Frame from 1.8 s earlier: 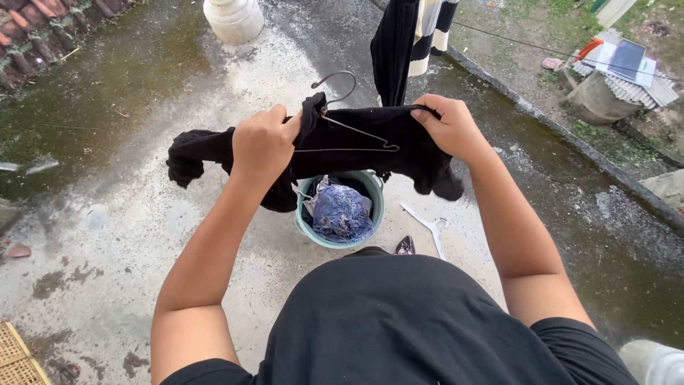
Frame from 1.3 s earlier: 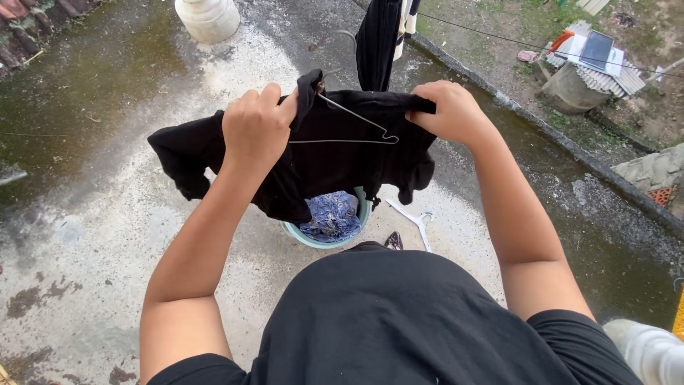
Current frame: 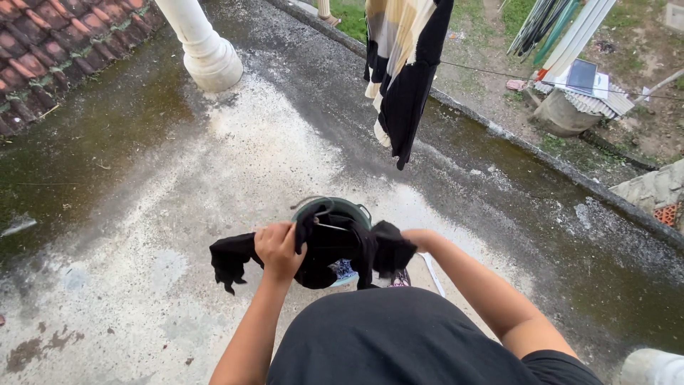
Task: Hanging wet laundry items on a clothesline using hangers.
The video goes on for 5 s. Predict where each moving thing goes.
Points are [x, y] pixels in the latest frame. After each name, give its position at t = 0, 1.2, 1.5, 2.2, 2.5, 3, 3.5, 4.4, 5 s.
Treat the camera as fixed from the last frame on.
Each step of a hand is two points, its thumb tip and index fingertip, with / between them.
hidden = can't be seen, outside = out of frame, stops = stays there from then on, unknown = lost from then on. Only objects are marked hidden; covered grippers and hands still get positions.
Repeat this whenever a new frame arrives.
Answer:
black button-up shirt: [326, 251] [321, 230] [279, 239] [509, 248] [630, 223] outside outside outside [652, 122]
metal wire hanger: [324, 220] [202, 239] [266, 222] [525, 200] outside outside outside outside outside
left hand: [301, 236]/[298, 224] [194, 243]/[192, 243] [248, 239]/[244, 227] [444, 206]/[446, 193] [597, 158]/[598, 145] outside outside [660, 118]/[672, 98] [561, 36]/[557, 24]
right hand: [383, 236]/[381, 244] [528, 137]/[533, 135] [368, 238]/[359, 202] [621, 262]/[620, 255] outside outside outside outside outside

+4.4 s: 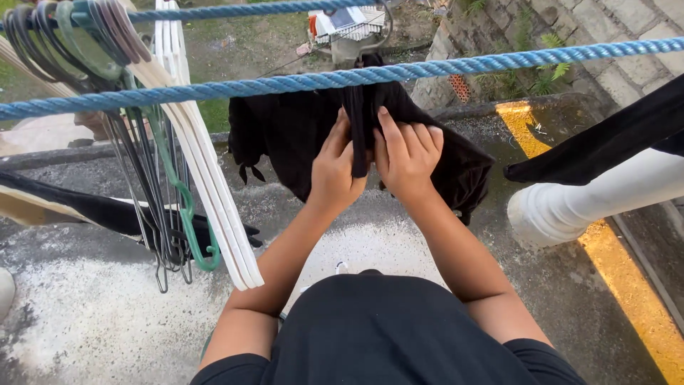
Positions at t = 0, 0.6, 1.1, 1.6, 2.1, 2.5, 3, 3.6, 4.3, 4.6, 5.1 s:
black button-up shirt: [363, 128] [371, 140] [386, 170] [399, 173] [389, 159] [363, 157] [392, 139] [359, 146] [380, 153] [373, 151] [339, 148]
left hand: [367, 156]/[361, 134] [247, 106]/[234, 99] [272, 119]/[270, 124] [264, 130]/[275, 137] [259, 141]/[254, 142] [273, 187]/[237, 180] [359, 154]/[357, 141] [359, 192]/[352, 190] [405, 192]/[425, 184] [392, 197]/[399, 201] [367, 228]/[346, 224]
right hand: [379, 128]/[384, 109] [489, 124]/[508, 114] [511, 163]/[561, 158] [552, 113]/[546, 111] [515, 111]/[535, 94] [498, 172]/[497, 161] [491, 162]/[497, 155] [493, 181]/[492, 185] [465, 232]/[461, 236] [491, 231]/[492, 232] [421, 209]/[435, 174]

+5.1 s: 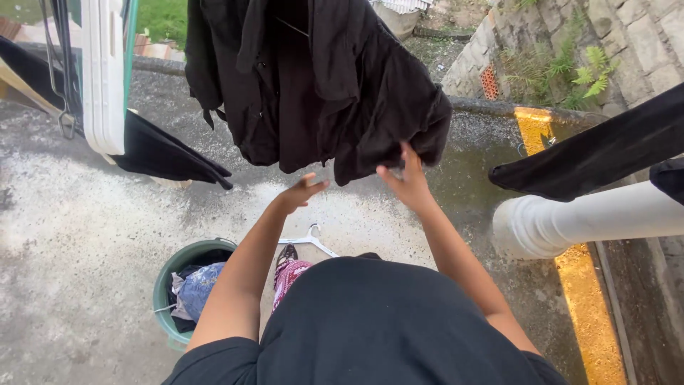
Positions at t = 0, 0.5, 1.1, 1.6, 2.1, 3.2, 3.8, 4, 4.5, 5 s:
black button-up shirt: [310, 86] [357, 92] [342, 100] [370, 75] [337, 93] [370, 112] [329, 69] [321, 57] [307, 76] [314, 85]
left hand: [329, 183]/[314, 177] [358, 163]/[351, 157] [337, 174]/[331, 165] [230, 66]/[187, 29] [222, 75]/[223, 61] [250, 133]/[210, 112] [302, 43]/[303, 48] [300, 66]/[300, 68] [292, 123]/[286, 120] [285, 123]/[282, 117]
right hand: [380, 171]/[404, 139] [410, 137]/[416, 136] [431, 144]/[438, 145] [392, 167]/[417, 163] [259, 123]/[285, 77] [319, 217]/[334, 220] [321, 89]/[335, 86] [326, 89]/[334, 90] [308, 120]/[309, 112] [309, 128]/[318, 127]

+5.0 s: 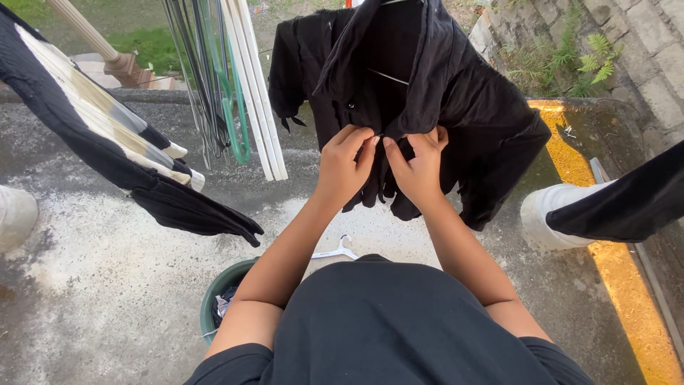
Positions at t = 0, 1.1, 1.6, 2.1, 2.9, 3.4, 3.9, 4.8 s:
black button-up shirt: [401, 102] [403, 98] [401, 95] [407, 98] [402, 100] [373, 93] [373, 133] [359, 177]
left hand: [374, 139]/[372, 134] [398, 142]/[383, 130] [379, 119]/[384, 126] [385, 125]/[380, 130] [386, 131]/[386, 139] [359, 146]/[331, 119] [381, 232]/[374, 221] outside
right hand: [388, 141]/[396, 139] [389, 144]/[392, 135] [393, 131]/[393, 120] [394, 135]/[399, 127] [398, 141]/[401, 138] [470, 168]/[473, 150] [397, 239]/[401, 223] [309, 340]/[301, 333]

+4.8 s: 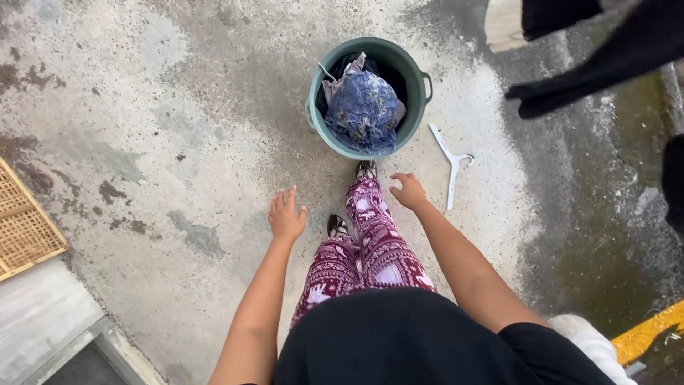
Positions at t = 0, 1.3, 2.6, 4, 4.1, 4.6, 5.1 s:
blue patterned garment: [363, 110] [370, 115] [380, 60] [511, 95] [521, 96] [490, 115] [468, 150]
white plastic hanger: [453, 160] [459, 171] [473, 104] outside outside outside outside
left hand: [304, 209]/[293, 186] [371, 93]/[370, 89] [347, 35]/outside [451, 1]/outside outside outside [596, 113]/[543, 118]
right hand: [390, 189]/[390, 176] [430, 152]/[444, 142] [460, 53]/[454, 74] outside outside outside outside

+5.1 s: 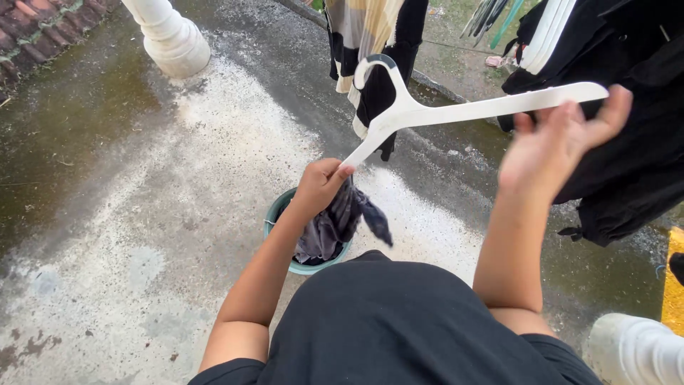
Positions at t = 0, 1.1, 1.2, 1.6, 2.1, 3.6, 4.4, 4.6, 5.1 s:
blue patterned garment: [340, 214] [269, 132] [264, 139] [240, 196] [140, 239] outside outside outside outside
white plastic hanger: [406, 112] [368, 177] [362, 176] [317, 163] [114, 191] outside outside outside outside
left hand: [351, 169]/[343, 181] [312, 138]/[320, 130] [302, 132]/[307, 125] [252, 129]/[234, 140] [44, 226]/[29, 240] outside outside outside outside
right hand: [582, 107]/[629, 92] [360, 192]/[352, 185] [357, 190]/[345, 186] [326, 174]/[307, 177] [248, 194]/[243, 188] outside outside outside outside

